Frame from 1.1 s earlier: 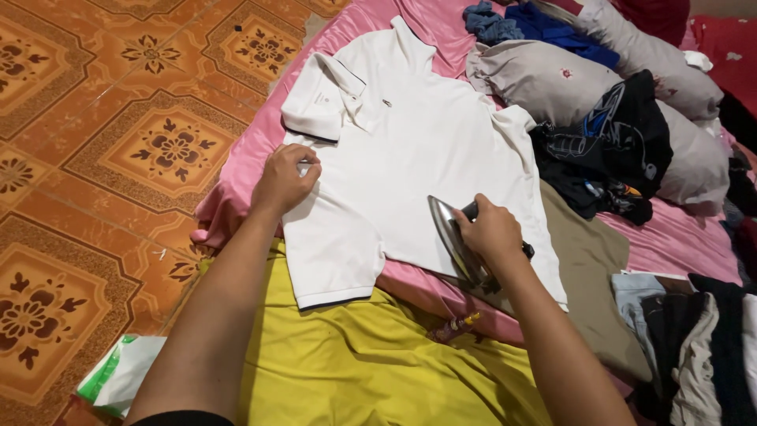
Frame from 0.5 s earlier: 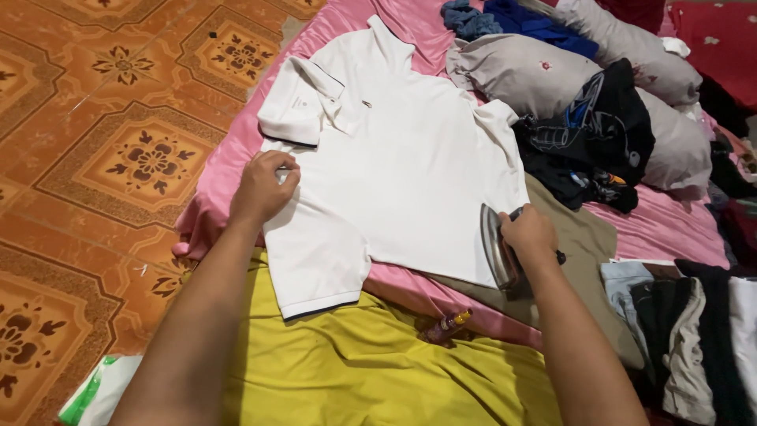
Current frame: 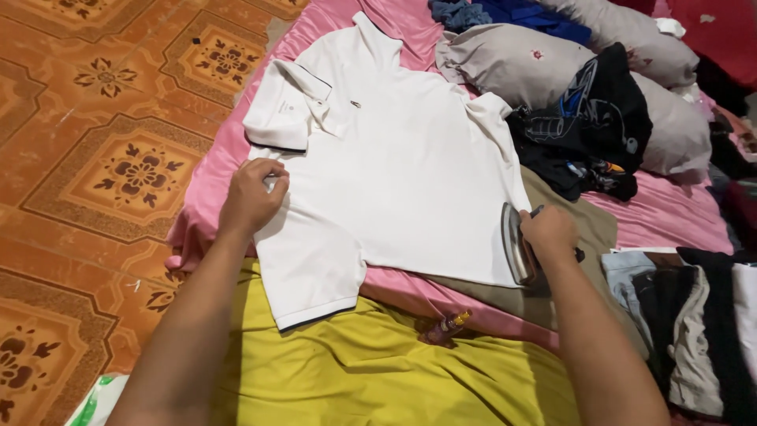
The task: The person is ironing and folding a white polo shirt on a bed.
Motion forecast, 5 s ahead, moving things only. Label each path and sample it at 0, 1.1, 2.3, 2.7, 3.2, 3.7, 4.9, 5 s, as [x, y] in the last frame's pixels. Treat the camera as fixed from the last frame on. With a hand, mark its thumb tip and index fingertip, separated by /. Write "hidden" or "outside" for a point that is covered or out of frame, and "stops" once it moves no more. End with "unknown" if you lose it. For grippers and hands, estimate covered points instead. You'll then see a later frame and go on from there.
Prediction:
black and silver clothes iron: [523, 245] [510, 266] [528, 236] [533, 221] [437, 241] [453, 257] [615, 257] [612, 260]
right hand: [522, 214]/[542, 218] [504, 262]/[520, 258] [531, 212]/[550, 213] [529, 196]/[550, 194] [428, 235]/[446, 226] [443, 259]/[458, 249] [631, 265]/[639, 272] [621, 268]/[637, 273]

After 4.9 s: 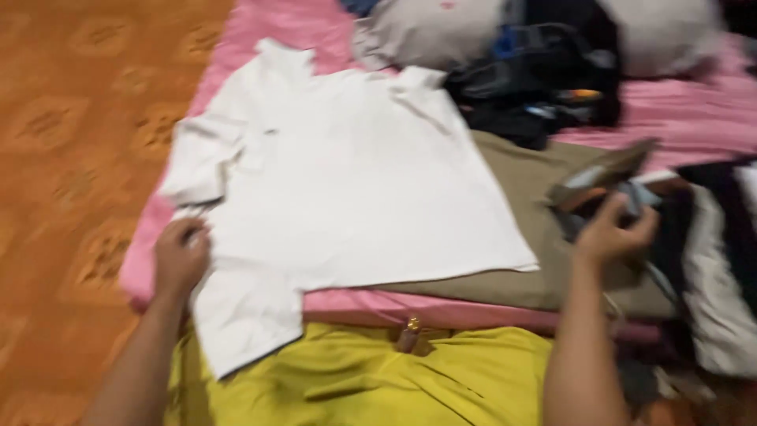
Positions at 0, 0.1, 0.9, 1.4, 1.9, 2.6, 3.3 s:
black and silver clothes iron: [601, 192] [600, 195] [594, 189] [584, 185] [574, 178] [568, 190] [568, 190]
left hand: [203, 235]/[203, 229] [200, 233]/[201, 228] [205, 234]/[202, 229] [208, 235]/[205, 230] [210, 232]/[209, 229] [225, 231]/[220, 227] [312, 212]/[302, 180]
right hand: [623, 195]/[637, 200] [614, 201]/[637, 201] [594, 200]/[632, 194] [596, 192]/[632, 186] [592, 183]/[614, 181] [476, 209]/[476, 197] [416, 213]/[420, 184]

